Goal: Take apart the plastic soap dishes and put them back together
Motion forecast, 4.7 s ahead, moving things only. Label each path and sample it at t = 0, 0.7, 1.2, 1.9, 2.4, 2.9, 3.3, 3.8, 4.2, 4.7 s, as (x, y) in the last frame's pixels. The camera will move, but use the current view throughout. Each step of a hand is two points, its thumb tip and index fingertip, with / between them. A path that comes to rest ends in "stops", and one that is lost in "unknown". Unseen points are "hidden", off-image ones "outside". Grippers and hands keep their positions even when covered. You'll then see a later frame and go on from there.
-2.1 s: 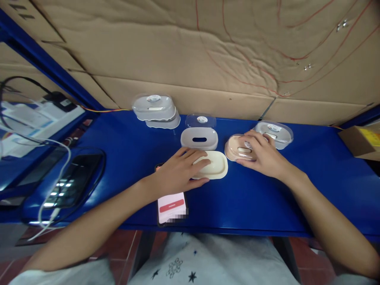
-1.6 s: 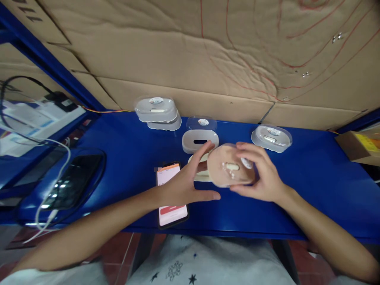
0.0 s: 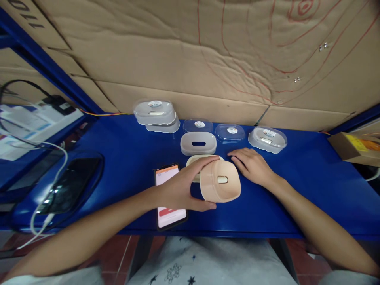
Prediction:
peach slotted soap tray: (220, 181) (227, 165) (237, 148) (234, 146) stops
grey slotted soap tray: (268, 141) (268, 141) (268, 141) (268, 141) (268, 141) (268, 141) (264, 139) (262, 138) (225, 184) (227, 192)
clear lid with sticker: (268, 136) (268, 136) (268, 136) (268, 136) (268, 136) (268, 136) (265, 135) (266, 135) (228, 183) (262, 136)
cream soap dish base: (222, 180) (219, 182) (219, 192) (225, 176) (250, 175) (243, 169) stops
cream soap dish base: (266, 141) (266, 141) (266, 141) (266, 141) (266, 141) (266, 141) (256, 151) (241, 166) (225, 183) (229, 190)
left hand: (214, 211)/(220, 157) (212, 198)/(214, 149) (211, 222)/(224, 171) (212, 204)/(218, 158) (208, 182)/(213, 174) (208, 182)/(207, 175) (208, 181)/(208, 177) (209, 183)/(218, 169) (216, 210)/(221, 157) (213, 222)/(227, 170)
right hand: (232, 158)/(226, 156) (240, 181)/(224, 155) (238, 160)/(235, 147) (231, 211)/(219, 165) (251, 196)/(238, 169) (242, 185)/(232, 161) (258, 146)/(265, 130) (255, 148)/(268, 124) (224, 207)/(222, 175) (253, 145)/(265, 124)

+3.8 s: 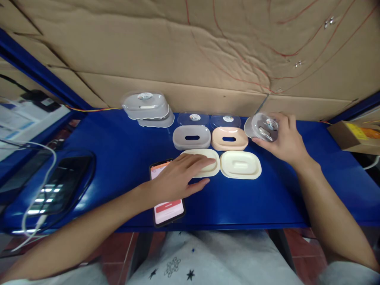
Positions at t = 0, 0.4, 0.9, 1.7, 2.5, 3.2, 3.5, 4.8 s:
grey slotted soap tray: (261, 129) (222, 179) (224, 187) (225, 189) (222, 175) (229, 171) (267, 138) (266, 140)
clear lid with sticker: (265, 126) (224, 178) (261, 127) (257, 123) stops
cream soap dish base: (237, 161) (222, 177) (226, 185) (226, 187) (223, 175) (222, 188) (224, 188) (285, 160)
left hand: (206, 178)/(215, 163) (213, 205)/(218, 151) (211, 216)/(224, 164) (210, 217)/(225, 167) (210, 210)/(212, 147) (210, 213)/(212, 146) (211, 220)/(222, 168) (209, 185)/(217, 175)
right hand: (253, 140)/(267, 114) (222, 201)/(218, 169) (251, 137)/(264, 114) (254, 140)/(257, 142) (224, 207)/(214, 165) (243, 194)/(222, 163) (264, 151)/(264, 137) (283, 176)/(275, 157)

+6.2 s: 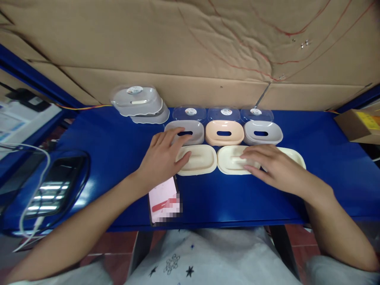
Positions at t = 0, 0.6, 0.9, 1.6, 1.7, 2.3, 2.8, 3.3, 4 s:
grey slotted soap tray: (186, 133) (185, 134) (188, 132) (197, 158) stops
left hand: (188, 150)/(190, 138) (181, 144)/(186, 141) (186, 147)/(190, 144) (197, 170)/(200, 163) (197, 171)/(203, 156) (198, 174)/(206, 155) (198, 174)/(209, 159) (200, 178)/(209, 160) (191, 131)/(190, 111)
right hand: (246, 168)/(240, 160) (236, 168)/(229, 146) (236, 167)/(233, 142) (233, 176)/(223, 160) (234, 175)/(224, 160) stops

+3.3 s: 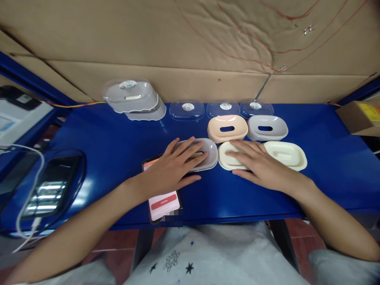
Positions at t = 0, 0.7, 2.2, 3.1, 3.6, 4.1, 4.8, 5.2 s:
peach slotted soap tray: (227, 129) (227, 129) (227, 129) (227, 129) (227, 129) (227, 129) (230, 132) (218, 153)
grey slotted soap tray: (197, 154) (195, 155) (197, 155) (196, 155) (183, 133) stops
clear lid with sticker: (187, 110) (187, 114) (196, 152) (197, 152) (182, 128) stops
cream soap dish base: (239, 156) (239, 156) (239, 156) (239, 156) (237, 162) (220, 170) (216, 166) (214, 173)
cream soap dish base: (195, 157) (195, 157) hidden hidden (182, 134) stops
left hand: (199, 175)/(208, 156) (189, 127)/(188, 106) (194, 170)/(198, 151) (194, 172)/(198, 146) (189, 152)/(190, 126) (205, 165)/(220, 166) (197, 159)/(209, 161) (195, 154)/(206, 156)
right hand: (235, 170)/(226, 155) (234, 170)/(226, 155) (224, 170)/(216, 147) (225, 170)/(216, 147) (229, 178)/(226, 168) (218, 199)/(210, 178) (236, 143)/(230, 138) (232, 170)/(225, 162)

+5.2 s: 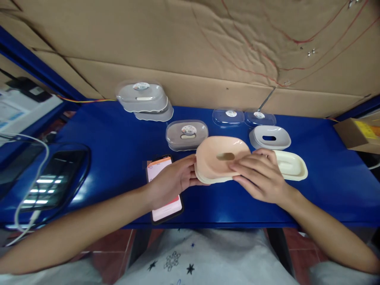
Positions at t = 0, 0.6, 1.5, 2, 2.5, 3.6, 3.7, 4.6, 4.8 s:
peach slotted soap tray: (223, 158) (220, 160) (216, 162) (213, 164) (215, 169) (212, 166) stops
clear lid with sticker: (228, 117) (228, 117) (228, 117) (233, 132) (235, 141) (215, 162) (215, 162) (211, 162) (211, 162)
cream soap dish base: (218, 177) (217, 175) (216, 163) (213, 164) (215, 169) (212, 167) (212, 167) (209, 164) (210, 164)
left hand: (201, 158)/(212, 160) (197, 151)/(211, 155) (198, 150)/(208, 150) (197, 150)/(207, 151) (199, 155)/(212, 156) (199, 152)/(213, 157) (199, 152)/(211, 156) (202, 152)/(207, 150) (201, 153)/(207, 150)
right hand: (235, 175)/(230, 167) (234, 178)/(221, 172) (237, 136)/(233, 117) (231, 147)/(232, 128) (234, 150)/(234, 133) (225, 181)/(215, 159) (225, 182)/(215, 159) (222, 180)/(210, 164) (223, 179)/(209, 163)

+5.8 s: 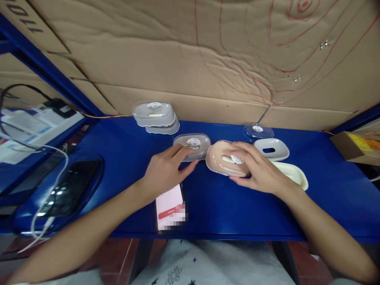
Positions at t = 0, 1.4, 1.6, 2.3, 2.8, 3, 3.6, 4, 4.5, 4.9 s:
peach slotted soap tray: (228, 160) (227, 131) stops
grey slotted soap tray: (192, 148) (194, 131) stops
grey slotted soap tray: (271, 150) (271, 150) (271, 150) (270, 148) (220, 157) (220, 157) (220, 157) (218, 156) (226, 161) (218, 184)
clear lid with sticker: (229, 158) (228, 127) stops
clear lid with sticker: (192, 144) (194, 127) stops
clear lid with sticker: (258, 132) (258, 132) (258, 132) (258, 132) (258, 132) (259, 133) (254, 151) (255, 156) stops
cream soap dish base: (227, 160) (227, 132) stops
cream soap dish base: (290, 176) (290, 176) (272, 177) (222, 187) (222, 193) (221, 191) (220, 193) (220, 192) (218, 189) (218, 186)
left hand: (197, 161)/(196, 156) (202, 172)/(204, 160) (201, 171)/(203, 162) (206, 195)/(212, 182) (208, 206)/(217, 187) (207, 201)/(214, 185) (204, 204)/(212, 186) (202, 206)/(215, 181) (202, 199)/(205, 174) (203, 199)/(217, 164)
right hand: (232, 176)/(227, 153) (257, 152)/(259, 154) (247, 171)/(246, 168) (245, 156)/(243, 145) (243, 153)/(235, 144) (245, 145)/(249, 132) (239, 152)/(237, 144) (223, 176)/(221, 162) (226, 177)/(233, 168) (217, 203)/(216, 183)

